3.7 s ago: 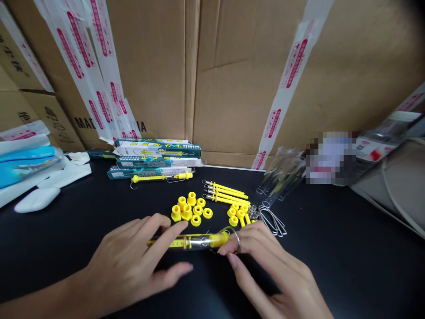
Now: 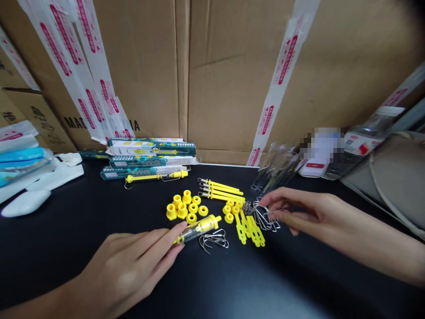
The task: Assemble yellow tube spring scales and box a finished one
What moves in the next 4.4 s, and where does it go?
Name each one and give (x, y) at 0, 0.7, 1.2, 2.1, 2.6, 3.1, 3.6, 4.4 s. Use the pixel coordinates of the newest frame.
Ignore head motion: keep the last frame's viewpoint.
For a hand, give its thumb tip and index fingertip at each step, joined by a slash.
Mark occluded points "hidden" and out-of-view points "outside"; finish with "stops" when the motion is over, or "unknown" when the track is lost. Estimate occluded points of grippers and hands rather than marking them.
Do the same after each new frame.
yellow scale rod with spring: (181, 238) (181, 242) (180, 250) (173, 228) (168, 220) (158, 198) (155, 195) (178, 231)
clear plastic scale tube: (187, 236) (187, 238) (186, 248) (178, 226) (170, 218) (161, 195) (159, 191) (180, 231)
yellow plastic end cap: (209, 222) (210, 228) (218, 236) (236, 213) (233, 207) (238, 204) (184, 182) (175, 191)
left hand: (175, 246)/(185, 231) (177, 248)/(186, 233) (177, 258)/(188, 239) (168, 232)/(178, 223) (164, 224)/(174, 215) (156, 200)/(163, 196) (155, 195)/(159, 195) (176, 246)/(186, 228)
right hand: (268, 211)/(262, 206) (265, 200)/(260, 201) (214, 240)/(208, 233) (239, 213)/(228, 202) (235, 211)/(235, 200) (236, 209)/(230, 192) (184, 186)/(178, 180) (208, 218)/(207, 209)

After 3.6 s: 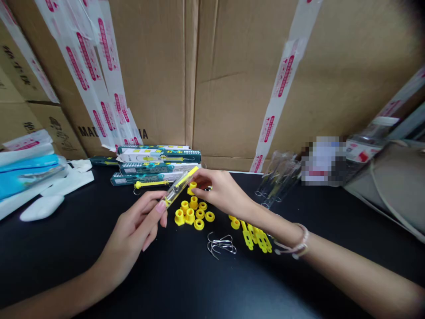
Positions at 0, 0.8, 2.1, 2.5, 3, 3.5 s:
yellow scale rod with spring: (166, 200) (189, 236) (172, 249) (181, 254) (185, 247) (184, 243)
clear plastic scale tube: (169, 197) (190, 236) (143, 230) (156, 230) (159, 229) (162, 213)
yellow plastic end cap: (192, 188) (183, 196) stops
left hand: (167, 200)/(169, 200) (187, 250)/(195, 232) (198, 260)/(204, 256) (203, 256)/(191, 258) (201, 260)/(203, 254) (193, 234)/(189, 241)
right hand: (192, 191)/(186, 186) (218, 223)/(216, 213) (185, 284)/(175, 280) (181, 289)/(198, 308) (204, 244)/(207, 305) (188, 274)/(180, 270)

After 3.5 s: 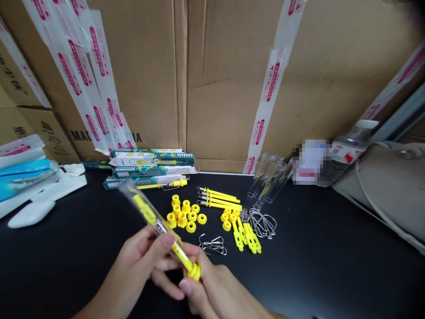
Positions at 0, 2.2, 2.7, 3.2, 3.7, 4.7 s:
yellow scale rod with spring: (174, 245) (160, 268) (163, 269) stops
clear plastic scale tube: (151, 217) (181, 230) (257, 178) (309, 181) (306, 187) (285, 168)
left hand: (180, 237)/(179, 244) (185, 283)/(193, 262) (195, 274)/(184, 285) (192, 276)/(185, 290) (192, 282)/(182, 292) (193, 282)/(182, 291)
right hand: (175, 276)/(170, 272) (225, 241)/(204, 229) (231, 188)/(236, 188) (291, 203)/(294, 197) (296, 186)/(289, 202) (282, 181)/(283, 171)

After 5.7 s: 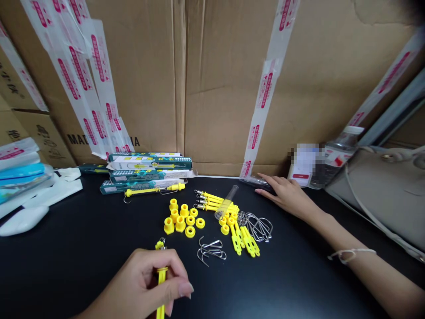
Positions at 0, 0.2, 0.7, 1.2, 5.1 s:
bunch of clear plastic tubes: (256, 183) (253, 187) (255, 194) (275, 193) (266, 175)
clear plastic tube: (226, 201) (226, 201) (226, 201) (211, 223) (260, 213)
right hand: (259, 190)/(259, 180) (259, 195)/(255, 181) (257, 206)/(251, 179) (232, 211)/(219, 203) (257, 187)/(255, 182)

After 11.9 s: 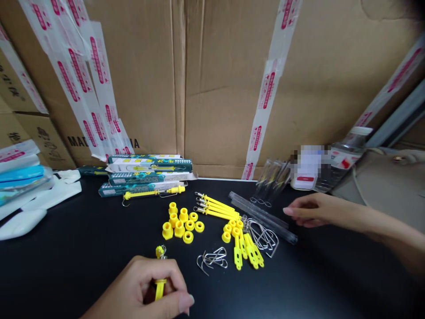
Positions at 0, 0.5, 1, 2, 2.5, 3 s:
clear plastic tube: (264, 220) (264, 220) (264, 220) (264, 220) (261, 220) (260, 200)
clear plastic tube: (260, 211) (260, 210) (361, 167) (294, 190) (294, 180) (294, 180)
right hand: (279, 213)/(288, 217) (260, 215)/(268, 220) (341, 187)/(319, 186) (295, 217)/(291, 208) (270, 236)/(273, 234) (277, 205)/(271, 198)

